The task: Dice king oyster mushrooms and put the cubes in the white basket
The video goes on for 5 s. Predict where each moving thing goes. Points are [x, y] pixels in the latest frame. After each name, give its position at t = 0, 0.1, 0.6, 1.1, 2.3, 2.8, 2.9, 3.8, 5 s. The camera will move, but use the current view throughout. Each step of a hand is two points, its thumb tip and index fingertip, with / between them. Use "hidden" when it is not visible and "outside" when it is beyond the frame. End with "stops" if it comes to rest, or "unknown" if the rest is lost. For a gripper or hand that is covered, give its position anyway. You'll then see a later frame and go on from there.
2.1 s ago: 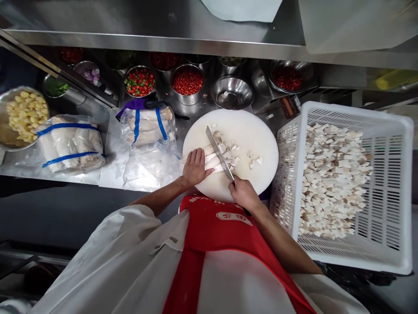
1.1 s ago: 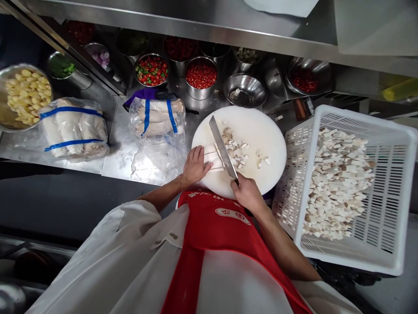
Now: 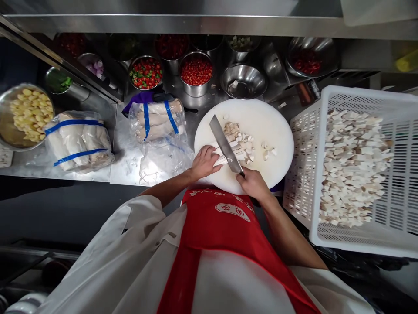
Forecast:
cleaver with black handle: [227, 148] [233, 146] [223, 146] [220, 146] [241, 148] [282, 164] [268, 164] [237, 183] [356, 221]
bunch of cut mushroom strips and cubes: [223, 155] [226, 153] [227, 151] [226, 150] [234, 149] [235, 143] [238, 142] [244, 145] [253, 137]
left hand: [221, 166]/[217, 159] [225, 165]/[220, 157] [220, 165]/[216, 159] [213, 159]/[213, 158] [226, 153]/[226, 151] [228, 132]/[222, 122] [232, 144]/[227, 131] [246, 165]/[243, 148] [392, 177]/[386, 170]
right hand: [238, 174]/[235, 175] [243, 174]/[240, 174] [236, 172]/[234, 173] [233, 172]/[232, 173] [249, 192]/[244, 168] [268, 196]/[274, 180] [259, 196]/[263, 181] [237, 196]/[238, 194] [338, 248]/[340, 253]

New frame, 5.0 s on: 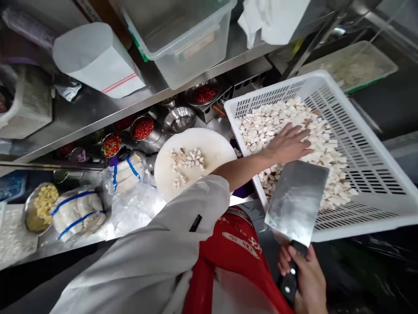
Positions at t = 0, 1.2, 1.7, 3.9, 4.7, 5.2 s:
cleaver with black handle: [297, 208] [186, 173] [211, 169] [205, 179] [199, 178] [203, 174]
bunch of cut mushroom strips and cubes: [187, 163] [175, 172] [204, 163] hidden hidden hidden
clear mushroom bag with blue tape: [128, 177] [128, 177] [128, 177] hidden hidden [124, 200]
left hand: [314, 151]/[312, 145] [183, 154]/[188, 152] [216, 136]/[221, 139] unknown
right hand: [286, 244]/[296, 249] [178, 196]/[185, 195] [199, 199]/[205, 196] [207, 209]/[213, 204] [206, 209]/[208, 201] [214, 205]/[213, 193]

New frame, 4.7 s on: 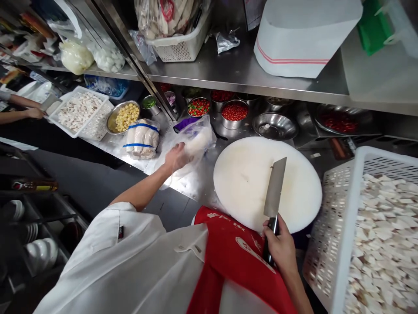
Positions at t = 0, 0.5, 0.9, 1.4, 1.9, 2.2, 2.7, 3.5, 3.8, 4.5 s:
cleaver with black handle: [274, 192] [276, 191] [294, 198] [292, 197] [293, 197] [291, 197] [271, 193] [269, 181] [271, 181] [269, 184]
large king oyster mushroom: hidden [174, 174] [267, 178] [260, 171] [261, 165] [256, 180] [257, 177] [255, 179] [256, 181] [257, 184]
right hand: [264, 224]/[266, 218] [272, 228]/[272, 214] [294, 243]/[299, 217] [289, 239]/[294, 221] [292, 234]/[285, 231] [296, 235]/[283, 230] [283, 234]/[274, 224] [284, 217]/[275, 205] [289, 220]/[278, 210] [281, 212]/[273, 207]

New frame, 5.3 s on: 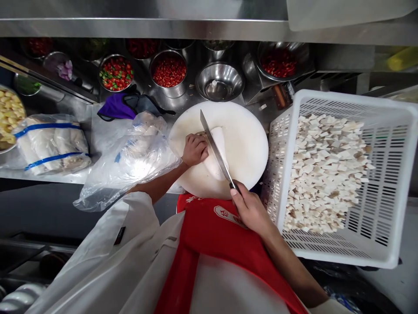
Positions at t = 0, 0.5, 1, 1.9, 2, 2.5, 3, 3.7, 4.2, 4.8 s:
cleaver with black handle: [217, 152] [216, 157] [211, 146] [217, 159] [215, 160] [212, 161] [206, 146] [215, 167] [217, 158] [212, 157]
left hand: [206, 148]/[206, 147] [207, 148]/[206, 148] [207, 148]/[207, 148] [204, 159]/[204, 149] stops
right hand: [234, 190]/[229, 182] [232, 195]/[227, 187] [226, 179]/[221, 177] [232, 199]/[227, 189] [230, 201]/[226, 190] [226, 200]/[222, 189] [216, 176]/[215, 171] [223, 195]/[222, 186] [227, 201]/[226, 189] [223, 194]/[221, 191]

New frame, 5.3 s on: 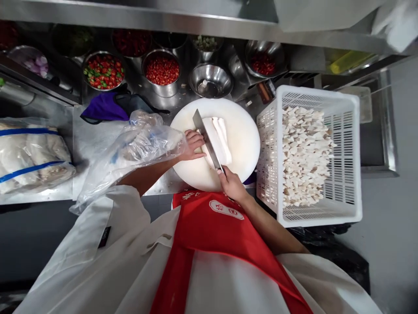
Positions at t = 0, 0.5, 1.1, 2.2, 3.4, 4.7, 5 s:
cleaver with black handle: [208, 142] [212, 153] [217, 158] [254, 174] [224, 160] [211, 161] [215, 161]
large king oyster mushroom: [212, 147] [210, 149] [206, 150] [213, 152] [193, 147] [202, 153] [203, 154]
left hand: [207, 157]/[205, 146] [206, 155]/[203, 144] [204, 158]/[206, 150] [200, 158]/[205, 147] [188, 158]/[179, 146] [201, 152]/[191, 141] [206, 152]/[197, 141]
right hand: [218, 171]/[215, 169] [217, 184]/[215, 177] [223, 193]/[213, 172] [260, 219]/[250, 198] [236, 198]/[225, 180] [226, 198]/[221, 177] [228, 198]/[220, 178]

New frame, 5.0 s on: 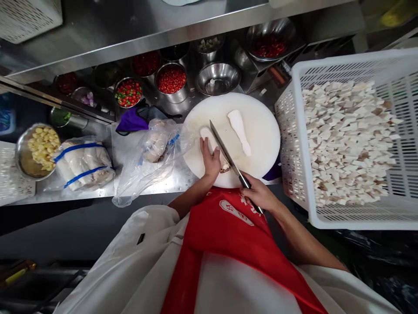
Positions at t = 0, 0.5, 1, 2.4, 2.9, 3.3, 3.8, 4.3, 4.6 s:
cleaver with black handle: [227, 154] [233, 149] [219, 151] [219, 155] [214, 143] [219, 149] [222, 153] [219, 154] [218, 151]
left hand: [217, 146]/[206, 137] [214, 153]/[213, 152] [214, 153]/[215, 152] [213, 152]/[208, 153] [215, 153]/[214, 152] [215, 153]/[213, 151] [213, 154]/[212, 150] stops
right hand: [242, 192]/[233, 172] [244, 186]/[243, 176] [234, 191]/[232, 180] [235, 192]/[231, 186] [226, 173]/[226, 170] [233, 184]/[231, 180] [235, 188]/[233, 185] [234, 191]/[231, 185] [232, 187]/[228, 184]

